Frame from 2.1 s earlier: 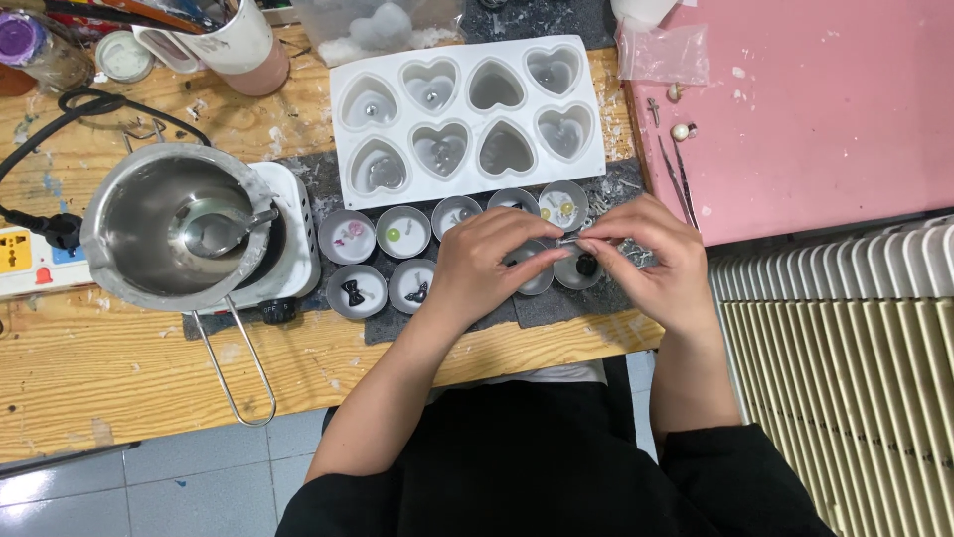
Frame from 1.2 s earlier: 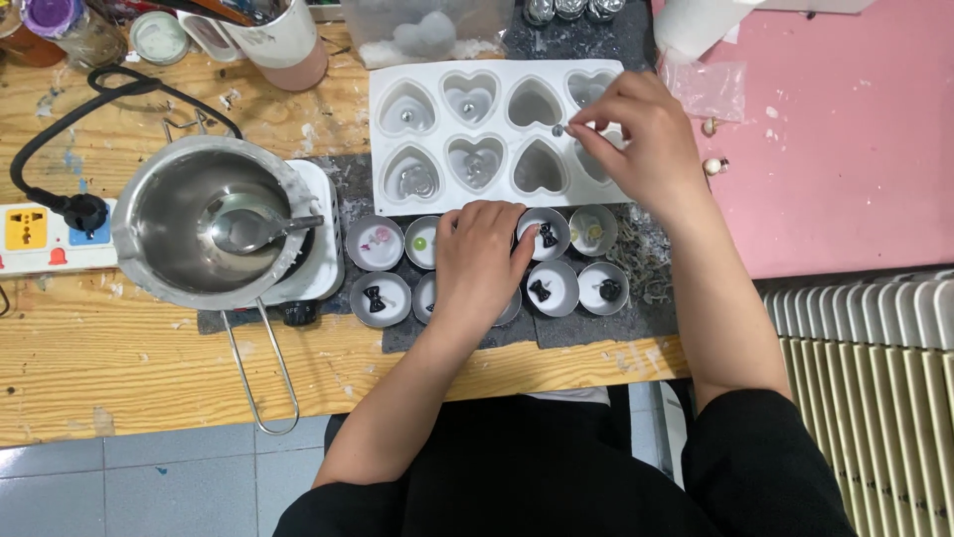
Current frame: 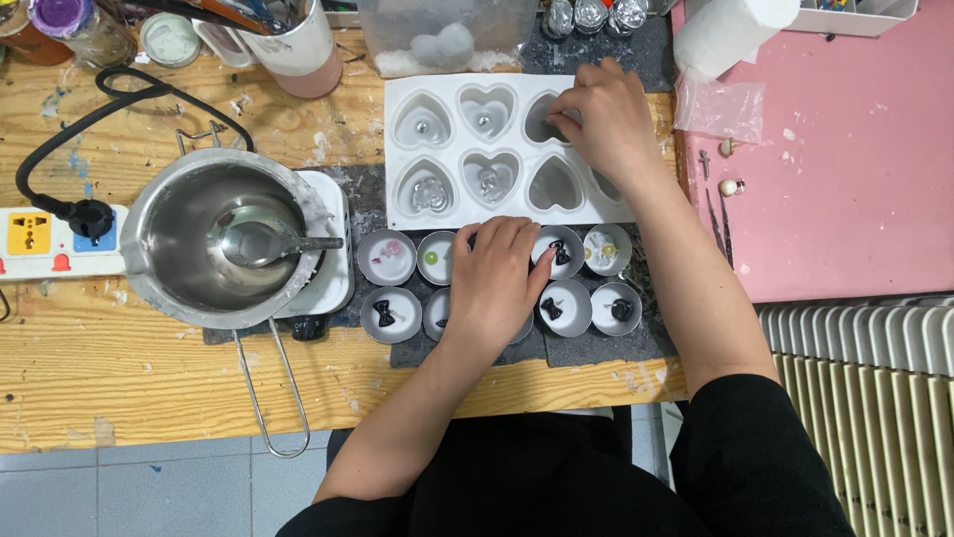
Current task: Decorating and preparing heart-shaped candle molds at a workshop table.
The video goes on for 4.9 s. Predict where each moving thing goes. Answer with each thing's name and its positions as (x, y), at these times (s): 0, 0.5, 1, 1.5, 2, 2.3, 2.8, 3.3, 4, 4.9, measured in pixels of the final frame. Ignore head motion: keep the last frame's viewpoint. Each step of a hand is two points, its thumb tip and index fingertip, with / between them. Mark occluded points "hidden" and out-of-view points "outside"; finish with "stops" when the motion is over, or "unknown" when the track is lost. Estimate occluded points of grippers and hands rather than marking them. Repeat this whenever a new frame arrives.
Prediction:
left hand: (548, 255)/(533, 229) (548, 255)/(535, 228) (549, 255)/(535, 227) (551, 256)/(535, 228) (550, 257)/(535, 229) (552, 257)/(538, 230) (581, 276)/(584, 244) (597, 283)/(603, 258) (601, 288)/(607, 263) (640, 276)/(645, 263)
right hand: (554, 124)/(558, 115) (554, 124)/(557, 117) (552, 126)/(556, 119) (553, 122)/(555, 116) (553, 123)/(558, 116) (597, 96)/(603, 95) (710, 219)/(714, 209) (670, 239)/(678, 227) (671, 251)/(676, 248) (677, 255)/(684, 257)

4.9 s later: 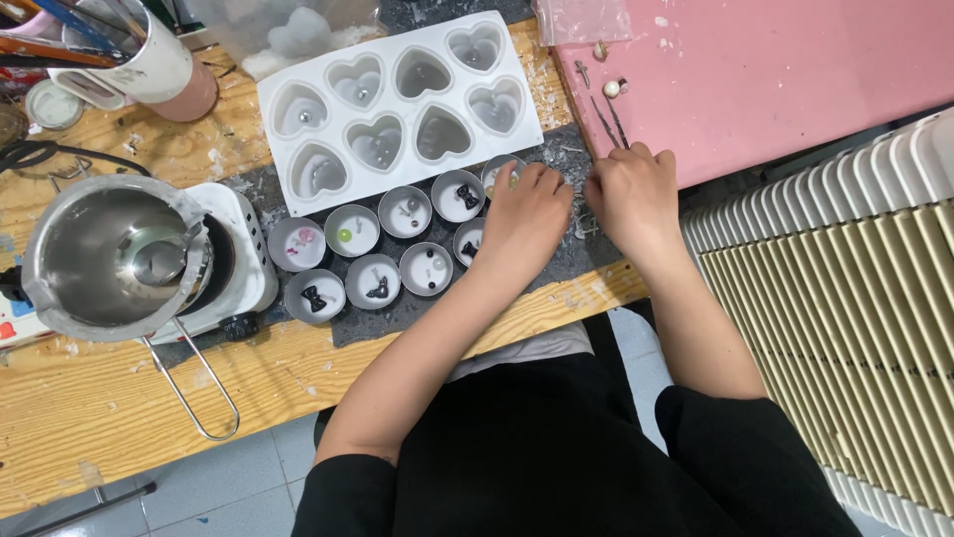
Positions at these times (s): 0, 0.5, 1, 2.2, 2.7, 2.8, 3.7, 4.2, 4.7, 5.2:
short candle wick with metal base: hidden hidden (590, 208) (582, 216) (562, 236) (558, 236) (481, 154) (445, 147) stops
left hand: (558, 214)/(559, 199) (562, 202)/(567, 192) (563, 200)/(570, 187) (575, 225)/(571, 198) (545, 253)/(558, 224) (540, 252)/(550, 223) (477, 235)/(453, 203) (476, 234)/(447, 197) stops
right hand: (592, 185)/(599, 185) (595, 207)/(598, 195) (595, 219)/(597, 202) (592, 225)/(600, 215) (578, 241)/(584, 226) (575, 240)/(582, 225) (502, 155)/(504, 140) (455, 148)/(457, 140) stops

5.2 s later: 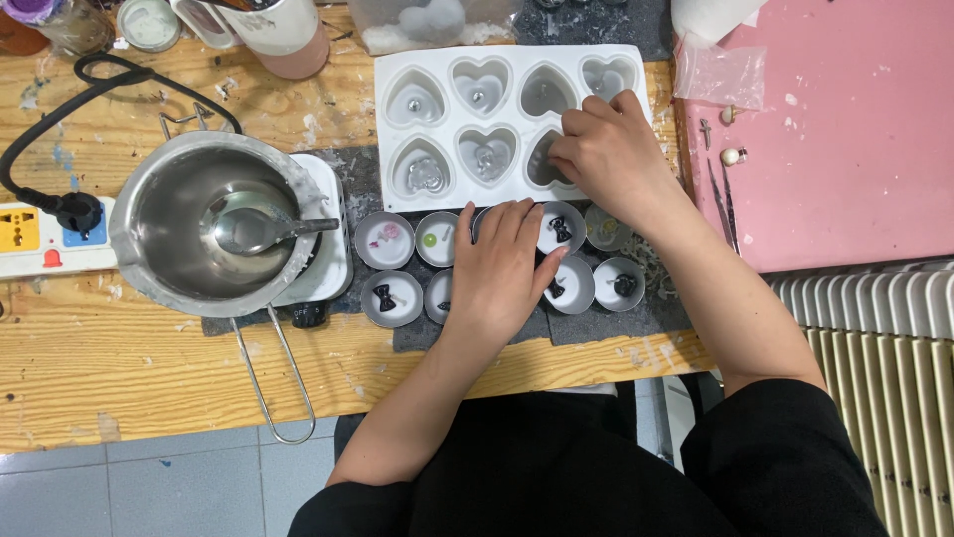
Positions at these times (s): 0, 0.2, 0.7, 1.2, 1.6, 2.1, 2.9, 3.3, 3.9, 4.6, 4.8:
right hand: (556, 164)/(564, 158) (558, 164)/(564, 157) (557, 164)/(566, 160) (557, 164)/(563, 160) (557, 164)/(561, 157) (561, 162)/(563, 155) (562, 159)/(564, 152) (561, 160)/(563, 149) (566, 162)/(566, 150) (578, 171)/(561, 150) (578, 171)/(561, 150)

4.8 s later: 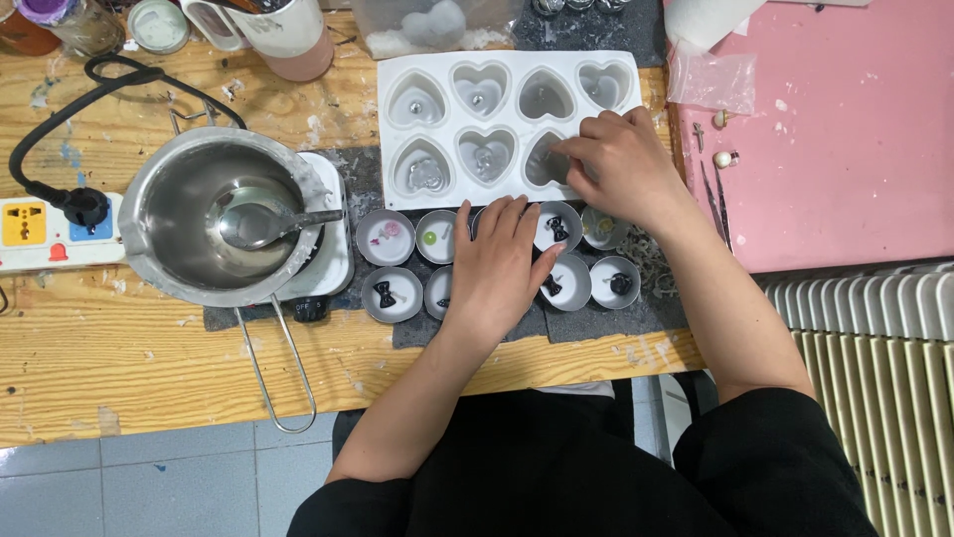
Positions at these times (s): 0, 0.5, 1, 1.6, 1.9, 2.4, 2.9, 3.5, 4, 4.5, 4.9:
tealight cup with black flower charm: (614, 282) (614, 282) (614, 282) (614, 282) (614, 282) (614, 282) (614, 282) (614, 282) (614, 282) (612, 282) (640, 273)
left hand: (559, 250)/(533, 209) (560, 250)/(532, 209) (560, 250)/(532, 209) (558, 249)/(531, 208) (557, 249)/(530, 208) (543, 280)/(529, 232) (537, 335)/(516, 282) (575, 321)/(553, 264) (591, 345)/(585, 312) (603, 356)/(585, 312) (601, 345)/(579, 305)
right hand: (573, 171)/(556, 151) (573, 169)/(556, 150) (573, 170)/(556, 151) (573, 171)/(557, 150) (617, 155)/(595, 135) (655, 287)/(671, 254) (605, 315)/(649, 269) (599, 309)/(644, 268) (600, 308)/(645, 262) (593, 308)/(633, 256) (622, 293)/(662, 242)

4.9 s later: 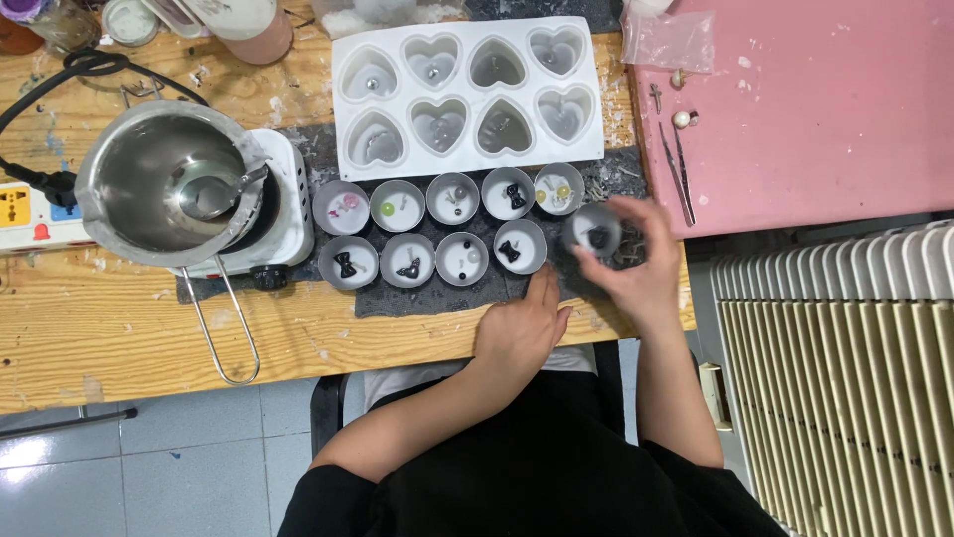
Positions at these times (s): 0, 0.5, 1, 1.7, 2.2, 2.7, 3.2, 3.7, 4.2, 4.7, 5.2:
tealight cup with black flower charm: (593, 233) (612, 244) (604, 264) (573, 302) (593, 266) (571, 259) stops
left hand: (567, 311)/(545, 274) (586, 318)/(564, 266) (581, 304)/(578, 268) (530, 296)/(538, 293) (483, 299)/(474, 292) (462, 298)/(450, 268) (461, 301)/(439, 262) (442, 307)/(394, 257) (435, 296)/(392, 251) (459, 322)/(452, 305) (447, 323)/(442, 279)
right hand: (576, 253)/(611, 200) (597, 268)/(642, 202) (596, 295)/(638, 223) (549, 334)/(601, 276) (570, 286)/(622, 236) (552, 280)/(590, 232) (539, 290)/(584, 227) (465, 309)/(488, 245) (461, 303)/(482, 252) (461, 305)/(478, 245) (458, 296)/(479, 245)

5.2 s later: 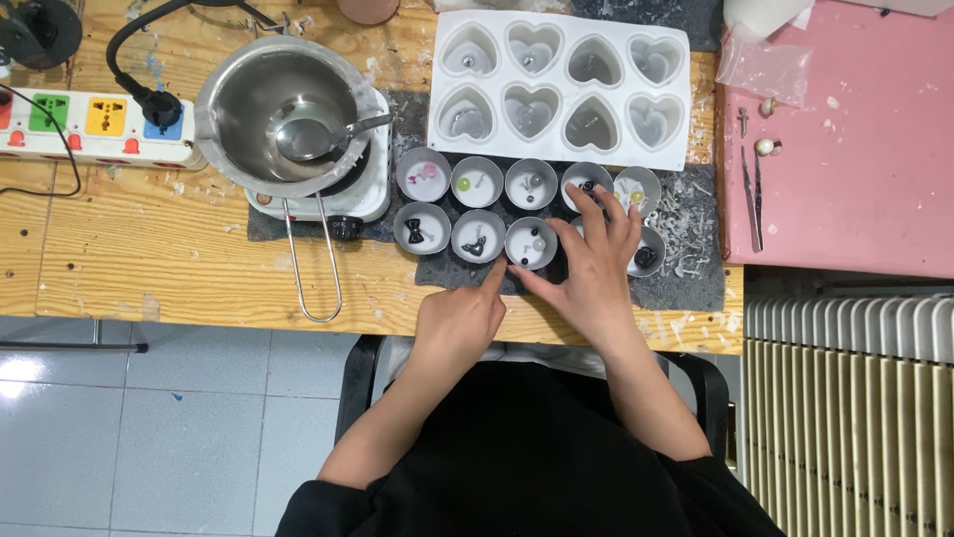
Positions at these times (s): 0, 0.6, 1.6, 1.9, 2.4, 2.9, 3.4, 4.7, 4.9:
tealight cup with small black beads: (529, 243) (615, 209) (641, 229) (641, 229) (641, 231) (643, 229) (644, 228) (589, 182) (592, 182)
tealight cup with black bow charm: (586, 185) (586, 185) (586, 185) (586, 185) (609, 174) (597, 171) (572, 189) (543, 244) (541, 236)
left hand: (499, 299)/(500, 255) (514, 294)/(504, 257) (610, 200)/(587, 160) (603, 205)/(589, 156) (621, 198)/(602, 132) (618, 180)/(588, 126) (594, 210)/(565, 141) (554, 271)/(544, 209) (552, 259)/(540, 207)
right hand: (517, 273)/(547, 226) (585, 243)/(633, 194) (614, 258)/(660, 212) (613, 258)/(659, 213) (613, 258)/(658, 215) (619, 256)/(663, 215) (619, 255)/(666, 215) (574, 205)/(610, 164) (592, 221)/(628, 180)

